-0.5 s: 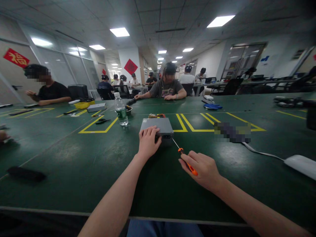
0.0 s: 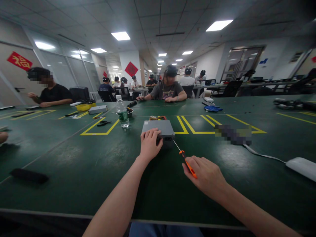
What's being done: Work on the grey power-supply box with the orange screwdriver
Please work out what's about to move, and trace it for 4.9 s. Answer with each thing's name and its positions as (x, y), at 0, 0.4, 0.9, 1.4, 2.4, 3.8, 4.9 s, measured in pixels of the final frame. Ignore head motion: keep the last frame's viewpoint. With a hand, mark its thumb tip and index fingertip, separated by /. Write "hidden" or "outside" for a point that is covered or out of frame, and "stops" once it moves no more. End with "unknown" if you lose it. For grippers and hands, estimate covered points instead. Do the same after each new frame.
orange and black screwdriver: (186, 160) (187, 160) (184, 163) (183, 164) (176, 164) (170, 162) (167, 163)
right hand: (186, 166)/(185, 163) (188, 163)/(186, 159) (180, 156)/(178, 161) (181, 156)/(178, 161) (172, 156)/(174, 162) (166, 176)/(168, 173) (167, 185)/(165, 174)

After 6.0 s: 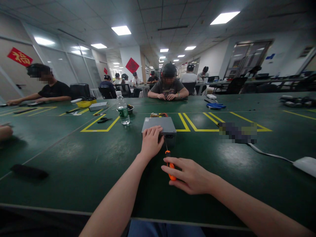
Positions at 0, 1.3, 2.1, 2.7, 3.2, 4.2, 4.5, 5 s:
orange and black screwdriver: (170, 162) (171, 161) (173, 161) (186, 159) stops
right hand: (171, 183)/(165, 170) (172, 170)/(169, 167) (170, 162)/(171, 165) (184, 160)/(185, 164) (184, 160)/(185, 163) (184, 176)/(183, 166) (183, 170)/(182, 164) (185, 175)/(180, 167)

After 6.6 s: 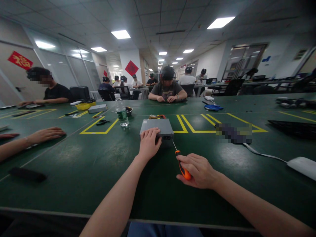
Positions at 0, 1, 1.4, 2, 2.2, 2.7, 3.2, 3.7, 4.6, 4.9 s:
right hand: (178, 177)/(180, 169) (180, 181)/(175, 169) (179, 176)/(177, 170) (178, 174)/(179, 167) (180, 176)/(177, 165) (177, 174)/(177, 170) (180, 169)/(179, 166) (181, 171)/(178, 165) (179, 171)/(180, 168) (181, 174)/(177, 166)

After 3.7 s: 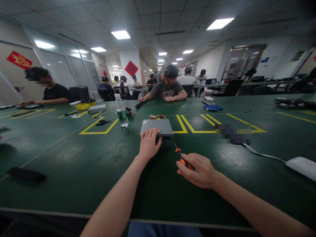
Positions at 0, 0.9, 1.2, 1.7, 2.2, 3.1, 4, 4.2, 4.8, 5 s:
orange and black screwdriver: (183, 159) (182, 160) (180, 161) (185, 160) (181, 160) (175, 160) (168, 161) (164, 161) (166, 160) (167, 161)
right hand: (181, 171)/(179, 165) (179, 171)/(181, 168) (181, 174)/(177, 167) (181, 164)/(182, 164) (179, 163)/(178, 162) (174, 163)/(172, 161) (163, 172)/(163, 167) (163, 181)/(160, 167) (165, 179)/(162, 169) (168, 179)/(162, 167)

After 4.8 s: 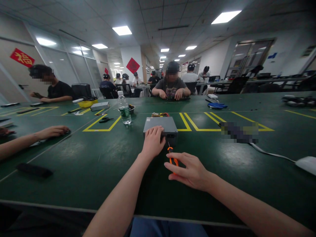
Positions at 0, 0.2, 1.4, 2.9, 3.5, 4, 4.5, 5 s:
right hand: (171, 177)/(168, 166) (174, 177)/(167, 165) (173, 176)/(171, 165) (173, 175)/(174, 165) (172, 181)/(166, 167) (172, 180)/(164, 167) (172, 180)/(165, 168) (169, 184)/(168, 168)

